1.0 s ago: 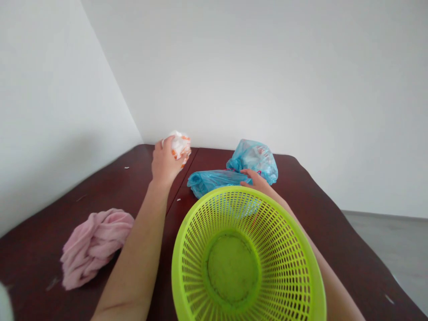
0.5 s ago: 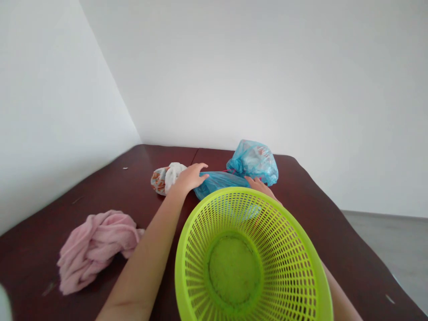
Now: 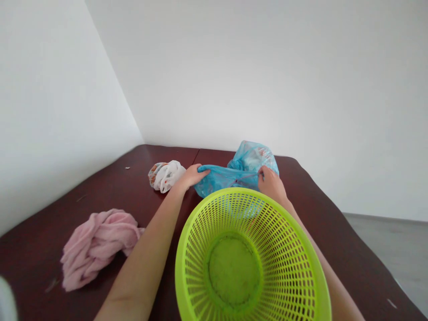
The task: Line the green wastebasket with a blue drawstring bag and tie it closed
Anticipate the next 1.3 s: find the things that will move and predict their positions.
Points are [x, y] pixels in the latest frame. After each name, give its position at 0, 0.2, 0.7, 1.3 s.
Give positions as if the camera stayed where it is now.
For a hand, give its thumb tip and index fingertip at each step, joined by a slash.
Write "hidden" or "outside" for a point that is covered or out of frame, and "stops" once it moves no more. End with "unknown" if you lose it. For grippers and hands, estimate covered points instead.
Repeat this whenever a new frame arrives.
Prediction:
blue drawstring bag: [227, 179] [232, 169] [227, 173] [227, 168]
left hand: [211, 171]/[204, 174] [208, 156]/[204, 160] [223, 160]/[229, 175] [208, 150]/[199, 150]
right hand: [257, 175]/[255, 175] [273, 161]/[271, 164] [235, 185]/[240, 178] [261, 180]/[258, 178]

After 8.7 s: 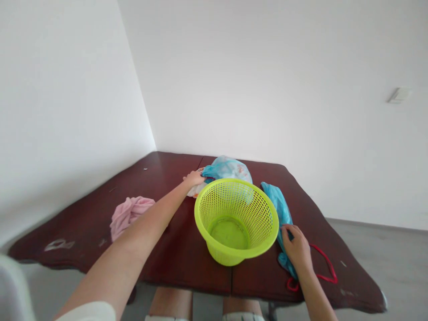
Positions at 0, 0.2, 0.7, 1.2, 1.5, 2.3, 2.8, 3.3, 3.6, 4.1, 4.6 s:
blue drawstring bag: [283, 218] [283, 219] [274, 189] stops
blue drawstring bag: hidden [234, 169] [243, 169] [238, 169] [235, 166] [235, 165] [236, 167] [238, 168] [239, 168] [239, 169] [236, 166]
right hand: [282, 227]/[280, 228] [282, 227]/[280, 228] [297, 207]/[292, 206] [240, 161]/[240, 166] [233, 169]/[236, 166] [239, 160]/[243, 170] [238, 161]/[237, 170] [239, 162]/[243, 168] [249, 158]/[251, 166] [242, 161]/[244, 163] [250, 162]/[252, 166]

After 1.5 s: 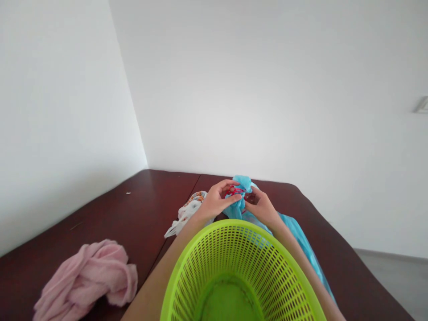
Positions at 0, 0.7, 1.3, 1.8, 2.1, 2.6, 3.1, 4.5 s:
blue drawstring bag: [239, 198] [239, 199] [242, 203] [243, 205] [246, 204] [245, 206] [241, 202] [243, 203]
left hand: [243, 198]/[239, 187] [228, 185]/[223, 170] [243, 199]/[237, 197] [240, 196]/[239, 197] [229, 183]/[227, 184] [225, 194]/[230, 195] [219, 174]/[207, 183] [195, 165]/[204, 157]
right hand: [237, 202]/[240, 197] [245, 193]/[250, 206] [243, 196]/[243, 207] [245, 196]/[250, 204] [259, 189]/[263, 201] [250, 193]/[252, 196] [261, 194]/[264, 201] [267, 199]/[267, 199]

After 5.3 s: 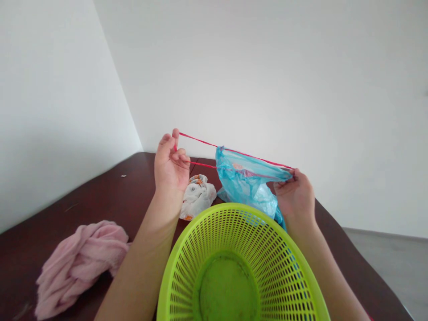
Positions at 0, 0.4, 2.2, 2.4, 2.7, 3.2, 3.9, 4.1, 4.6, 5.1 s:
blue drawstring bag: [247, 181] [259, 183] [257, 183] [261, 185] [250, 183] [256, 180] [255, 188] [255, 189] [255, 192] [253, 204]
white and orange plastic bag: hidden hidden [244, 192] [245, 192] [247, 192] [249, 189] [278, 158] [275, 159] [313, 157] [294, 159]
left hand: [175, 137]/[170, 137] [212, 145]/[209, 150] [237, 171]/[239, 169] [234, 169]/[239, 163] [231, 163]/[238, 163] [235, 179]/[232, 161] [216, 168]/[222, 152] unknown
right hand: [292, 168]/[293, 175] [307, 166]/[319, 173] [244, 195]/[246, 184] unknown

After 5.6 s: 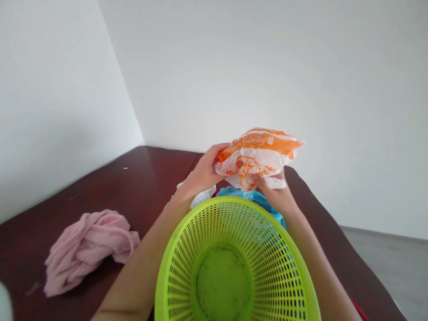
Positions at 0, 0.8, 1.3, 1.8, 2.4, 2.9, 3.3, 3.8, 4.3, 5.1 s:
blue drawstring bag: [245, 195] [245, 195] [245, 195] [245, 195] [245, 195] [245, 195] [264, 221] [308, 282] [284, 187] hidden
white and orange plastic bag: [256, 158] [217, 176] [213, 173] [218, 172] [210, 173] [210, 173] [210, 173] [210, 173] [210, 173] hidden
left hand: [234, 172]/[231, 147] [218, 184]/[213, 175] [220, 186]/[212, 165] [213, 171]/[213, 160] [183, 157]/[186, 157] [96, 283]/[101, 277] [110, 289]/[117, 281] [111, 287]/[119, 281] [134, 213]/[146, 202] [224, 164]/[223, 173]
right hand: [251, 175]/[259, 159] [257, 169]/[263, 160] [270, 167]/[274, 158] [285, 168]/[287, 170] [307, 206]/[314, 217] [281, 223]/[285, 223] unknown

